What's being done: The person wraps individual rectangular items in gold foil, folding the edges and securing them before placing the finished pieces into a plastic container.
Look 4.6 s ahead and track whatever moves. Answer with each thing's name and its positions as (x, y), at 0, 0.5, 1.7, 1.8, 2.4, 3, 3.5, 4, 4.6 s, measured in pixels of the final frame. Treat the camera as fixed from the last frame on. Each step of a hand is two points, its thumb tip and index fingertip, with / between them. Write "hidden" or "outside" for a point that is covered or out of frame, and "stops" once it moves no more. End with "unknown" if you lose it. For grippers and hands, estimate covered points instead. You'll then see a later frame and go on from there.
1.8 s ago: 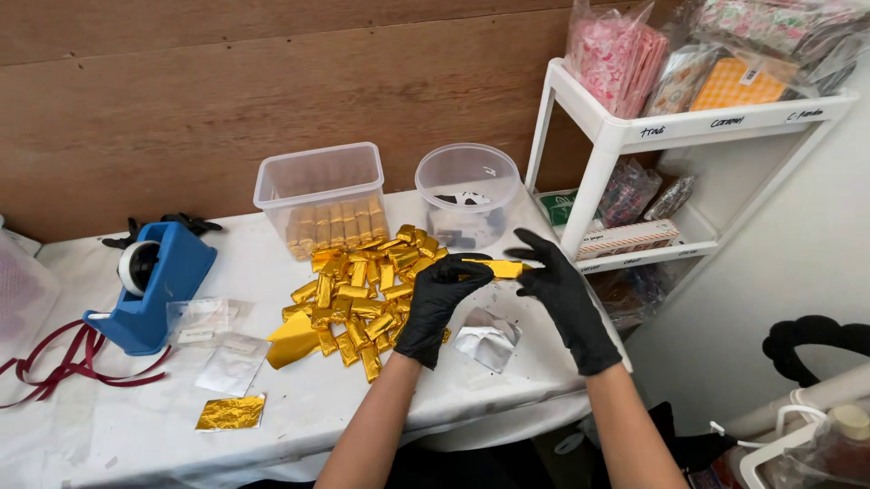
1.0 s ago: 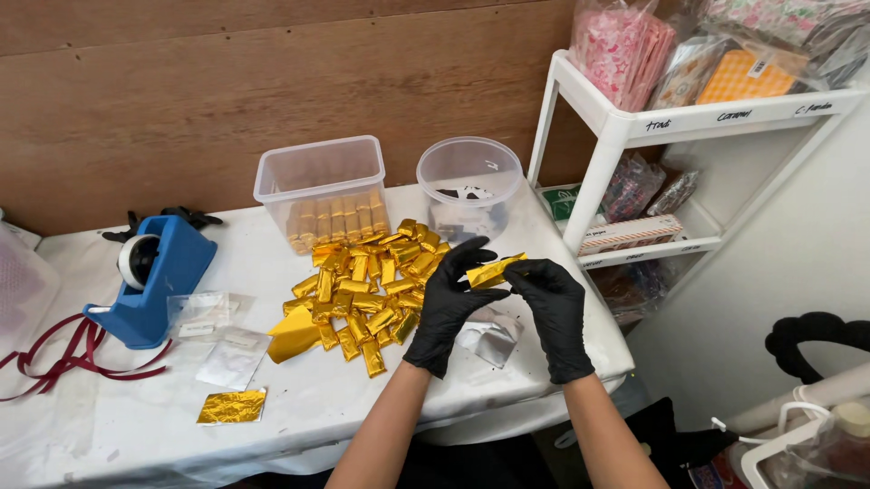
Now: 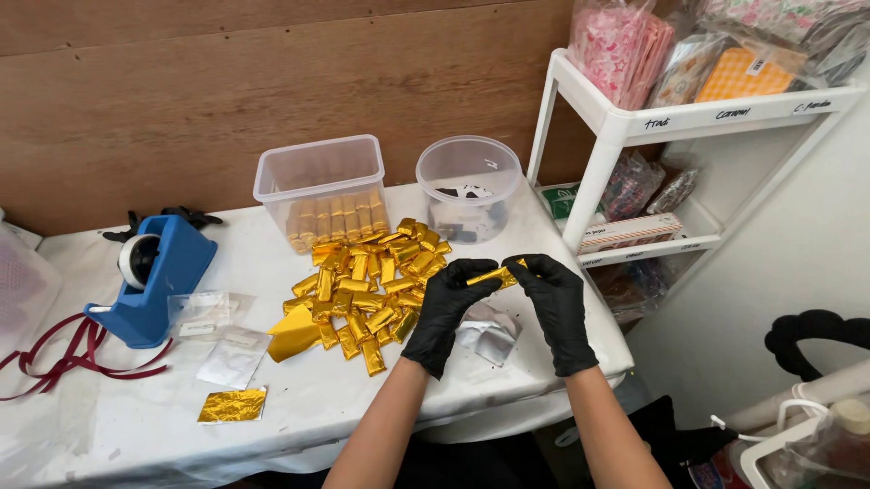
gold foil-wrapped chocolate bar: (498, 276) (494, 276) (504, 274) (509, 272) (539, 274) (526, 277) (524, 280) (536, 274) (534, 277)
left hand: (494, 279)/(485, 259) (488, 281)/(480, 259) (482, 262)/(485, 272) (488, 258)/(486, 262) (515, 259)/(516, 261) (531, 269)/(517, 288) (486, 260)/(503, 278) (524, 265)/(523, 265) (512, 253)/(520, 246)
right hand: (508, 267)/(516, 258) (515, 259)/(517, 268) (523, 271)/(527, 263) (534, 267)/(525, 270) (571, 265)/(550, 292) (545, 268)/(536, 300) (546, 271)/(539, 300) (553, 266)/(546, 295) (555, 269)/(546, 291)

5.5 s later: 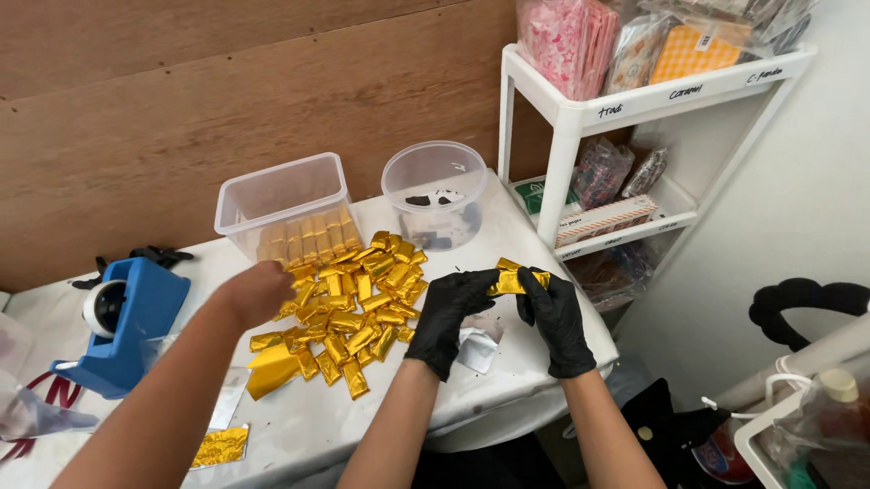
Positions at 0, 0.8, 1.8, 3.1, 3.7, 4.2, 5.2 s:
left hand: (491, 271)/(486, 277) (495, 272)/(498, 260) (464, 269)/(463, 244) (505, 281)/(510, 273) (507, 277)/(514, 268) (501, 259)/(507, 272) (527, 300)/(514, 256)
right hand: (523, 269)/(521, 305) (526, 270)/(520, 301) (520, 272)/(509, 279) (524, 281)/(512, 290) (513, 275)/(503, 272) (507, 280)/(497, 283) (514, 271)/(502, 279)

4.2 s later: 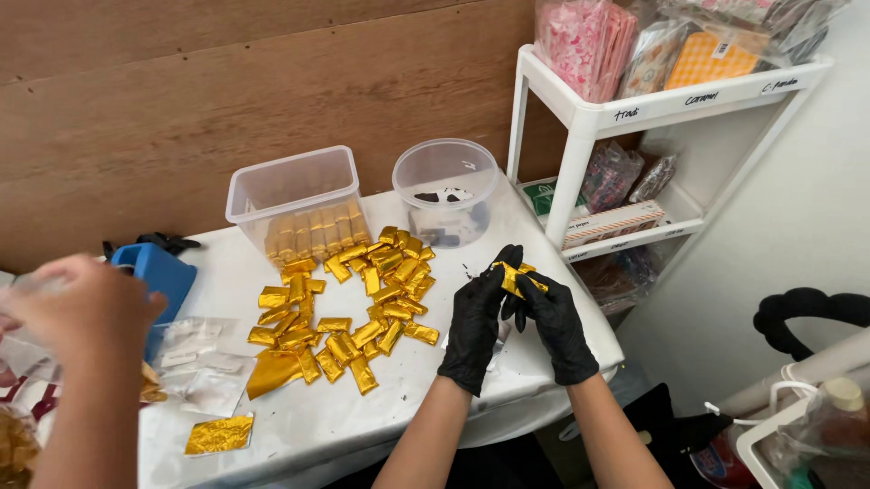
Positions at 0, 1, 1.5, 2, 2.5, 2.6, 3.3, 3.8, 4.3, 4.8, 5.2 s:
gold foil-wrapped chocolate bar: (514, 280) (528, 282) (508, 278) (505, 254) (528, 269) (527, 270) (533, 286) (532, 293) (530, 292) (535, 304) (559, 307)
left hand: (516, 255)/(520, 268) (538, 298)/(526, 254) (492, 257)/(496, 256) (495, 259)/(487, 241) (519, 290)/(528, 275) (522, 289)/(527, 268) (533, 292)/(529, 270) (529, 293)/(526, 275) (525, 294)/(524, 282) (534, 303)/(536, 295) (554, 304)/(554, 290)
right hand: (516, 278)/(506, 281) (524, 269)/(511, 277) (518, 282)/(520, 256) (526, 279)/(530, 246) (545, 259)/(538, 266) (542, 262)/(538, 269) (553, 277)/(549, 265) (569, 261)/(553, 272) (558, 277)/(548, 278) (553, 304)/(560, 296) (571, 313)/(578, 302)

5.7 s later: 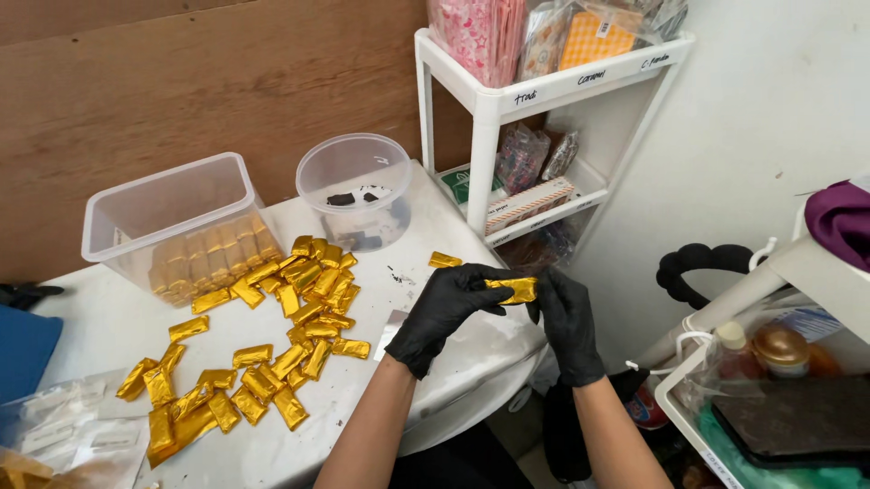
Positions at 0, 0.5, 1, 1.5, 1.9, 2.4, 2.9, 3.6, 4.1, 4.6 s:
gold foil-wrapped chocolate bar: (513, 289) (493, 276) (519, 276) (522, 290) (519, 282) (518, 277) (483, 265) (291, 258) hidden hidden
gold foil sheet with silver backing: (391, 334) (391, 334) (391, 334) (391, 334) (391, 334) (391, 334) (391, 334) (391, 334) (391, 334) (396, 314)
left hand: (513, 291)/(512, 272) (500, 279)/(496, 265) (517, 278)/(514, 256) (523, 292)/(519, 264) (516, 289)/(518, 252) (508, 300)/(487, 233) (483, 267)/(469, 239) (292, 263)/(286, 251) (275, 248)/(277, 224) (400, 301)/(368, 261)
right hand: (542, 276)/(531, 302) (513, 276)/(522, 275) (550, 271)/(541, 281) (534, 283)/(531, 309) (542, 269)/(515, 295) (527, 275)/(532, 252) (513, 273)/(517, 250) (490, 280)/(487, 251) (427, 327)/(429, 297) (404, 323)/(409, 299)

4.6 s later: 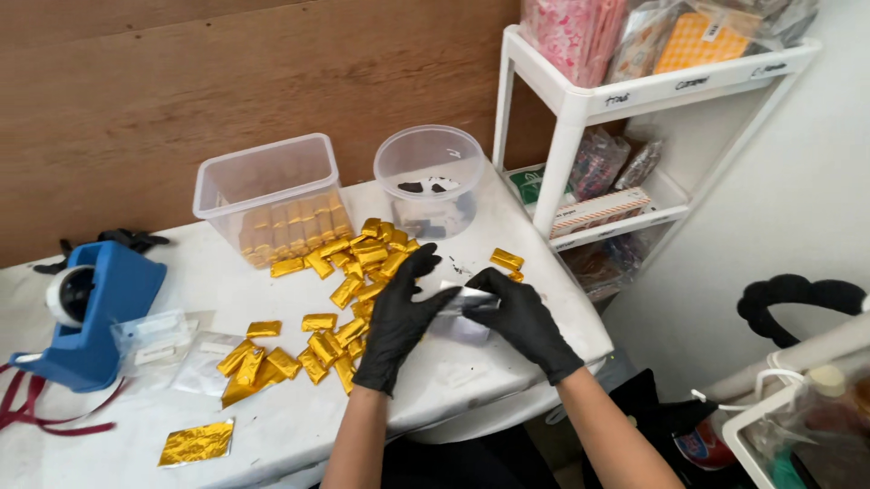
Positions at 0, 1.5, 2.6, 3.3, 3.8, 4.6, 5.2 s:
gold foil sheet with silver backing: (465, 297) (380, 265) (409, 289) (377, 267) (376, 268) (376, 267) (386, 274)
dark chocolate piece: hidden hidden hidden (413, 160) (411, 247) (405, 261) (408, 268)
left hand: (459, 290)/(432, 248) (391, 246)/(389, 245) (439, 270)/(440, 273) (404, 248)/(400, 248) (389, 242)/(388, 250) (403, 251)/(394, 246) (409, 261)/(399, 250)
right hand: (459, 313)/(466, 290) (411, 304)/(426, 273) (415, 198)/(415, 195) (408, 163)/(399, 139) (410, 248)/(416, 229) (419, 248)/(434, 226) (407, 269)/(417, 253)

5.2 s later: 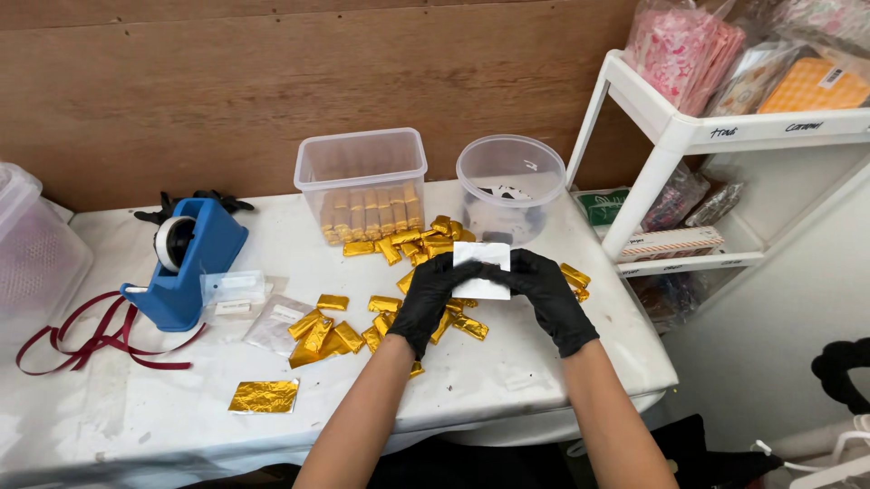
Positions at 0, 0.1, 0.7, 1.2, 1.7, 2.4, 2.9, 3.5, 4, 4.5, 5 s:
left hand: (487, 264)/(476, 252) (486, 266)/(476, 254) (483, 271)/(478, 258) (476, 273)/(479, 259) (475, 262)/(476, 252) (479, 274)/(471, 259) (485, 283)/(477, 261) (485, 291)/(473, 232) (487, 280)/(481, 270) (484, 264)/(475, 253) (475, 257)/(469, 233)
right hand: (482, 271)/(491, 257) (478, 270)/(487, 257) (498, 271)/(507, 258) (502, 271)/(499, 261) (501, 276)/(500, 268) (518, 264)/(511, 252) (488, 288)/(491, 264) (500, 276)/(499, 258) (496, 274)/(495, 257) (483, 284)/(494, 241) (493, 270)/(495, 255)

